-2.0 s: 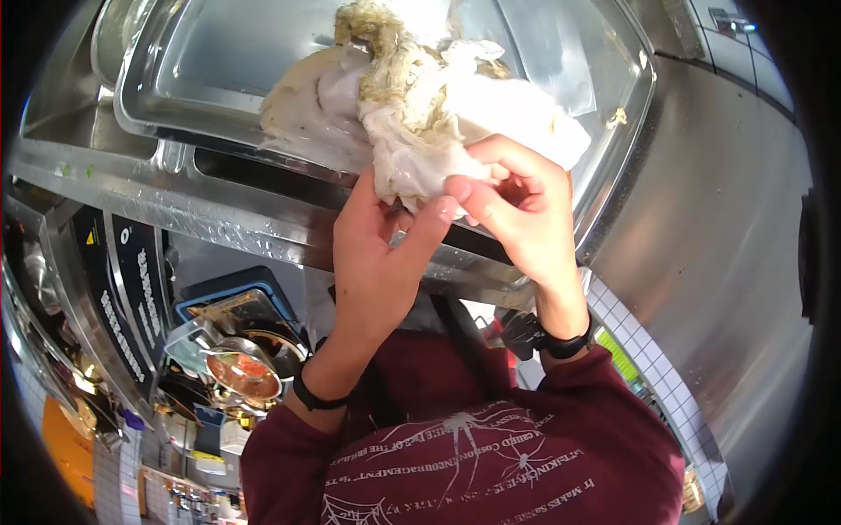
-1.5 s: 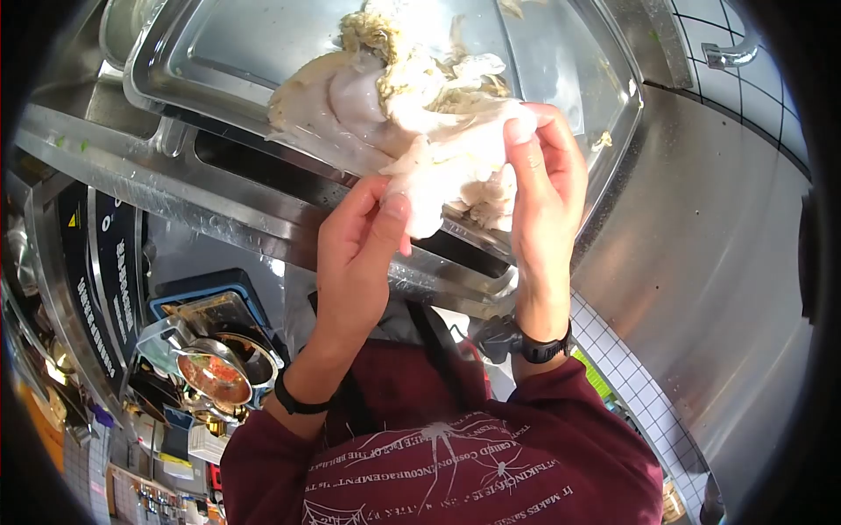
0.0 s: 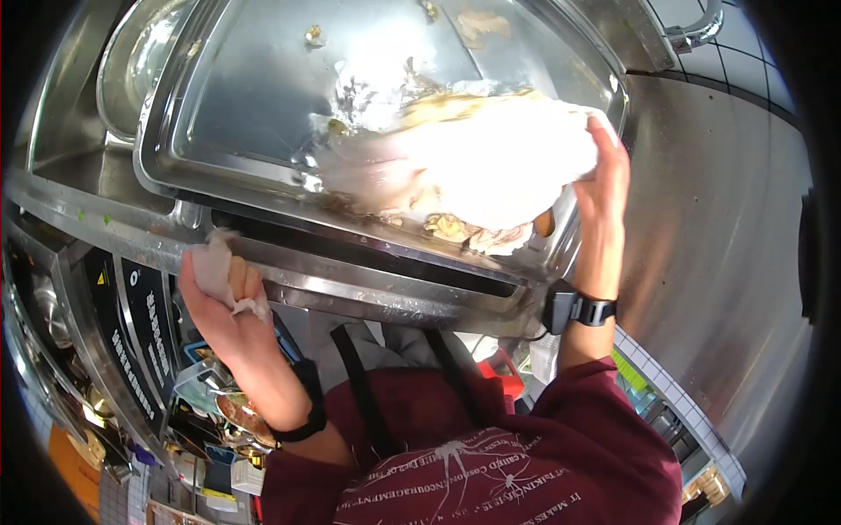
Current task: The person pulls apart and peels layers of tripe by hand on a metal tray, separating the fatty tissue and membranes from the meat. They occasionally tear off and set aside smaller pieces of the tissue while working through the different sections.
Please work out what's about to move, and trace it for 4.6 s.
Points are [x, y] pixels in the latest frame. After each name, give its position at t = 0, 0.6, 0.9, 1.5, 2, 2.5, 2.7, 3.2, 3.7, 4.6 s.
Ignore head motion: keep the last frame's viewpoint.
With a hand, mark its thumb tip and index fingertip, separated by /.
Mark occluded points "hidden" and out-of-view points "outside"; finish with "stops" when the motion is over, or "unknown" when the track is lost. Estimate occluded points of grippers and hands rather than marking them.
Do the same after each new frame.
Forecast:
large pale mass of tripe: [467, 164] [472, 153] [480, 148] [484, 133] [484, 133] [484, 133] [484, 133] [488, 142] [514, 145] [468, 141]
small thin white piece of tripe tissue: [219, 272] [330, 227] [367, 165] [416, 177] [432, 191] [308, 155] [282, 137] [234, 113] stops
left hand: [191, 262]/[222, 237] [262, 237]/[315, 183] [271, 229]/[323, 145] [308, 200]/[349, 159] [387, 198]/[397, 177] [255, 130]/[258, 136] [237, 125]/[235, 114] [418, 141]/[427, 110] [532, 138]/[522, 141] [406, 89]/[403, 70]
right hand: [590, 121]/[580, 113] [566, 137]/[562, 122] [552, 183]/[555, 140] [453, 200]/[433, 164] [477, 134]/[430, 195] [358, 162]/[354, 163] [355, 188]/[350, 171] [573, 176]/[579, 163] [581, 190]/[580, 183] [548, 155]/[543, 163]

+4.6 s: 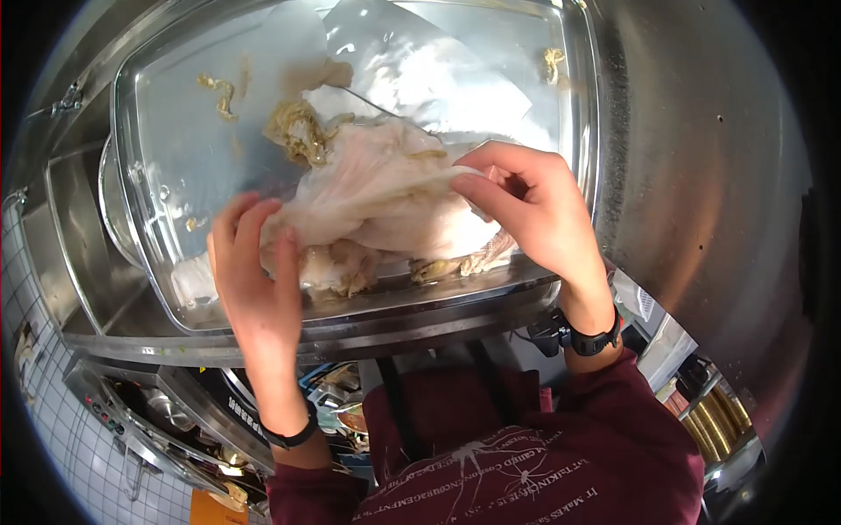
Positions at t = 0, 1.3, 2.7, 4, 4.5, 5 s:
large pale mass of tripe: [381, 199] [337, 210] [333, 218] [315, 208] [330, 207] [366, 215]
left hand: [275, 223]/[265, 205] [425, 220]/[420, 206] [370, 211]/[389, 216] [355, 242]/[366, 239] [334, 242]/[356, 240] [301, 282]/[321, 266]
right hand: [463, 180]/[469, 186] [507, 99]/[472, 173] [467, 172]/[440, 193] [453, 102]/[442, 135] [499, 89]/[482, 106] [544, 44]/[517, 52]

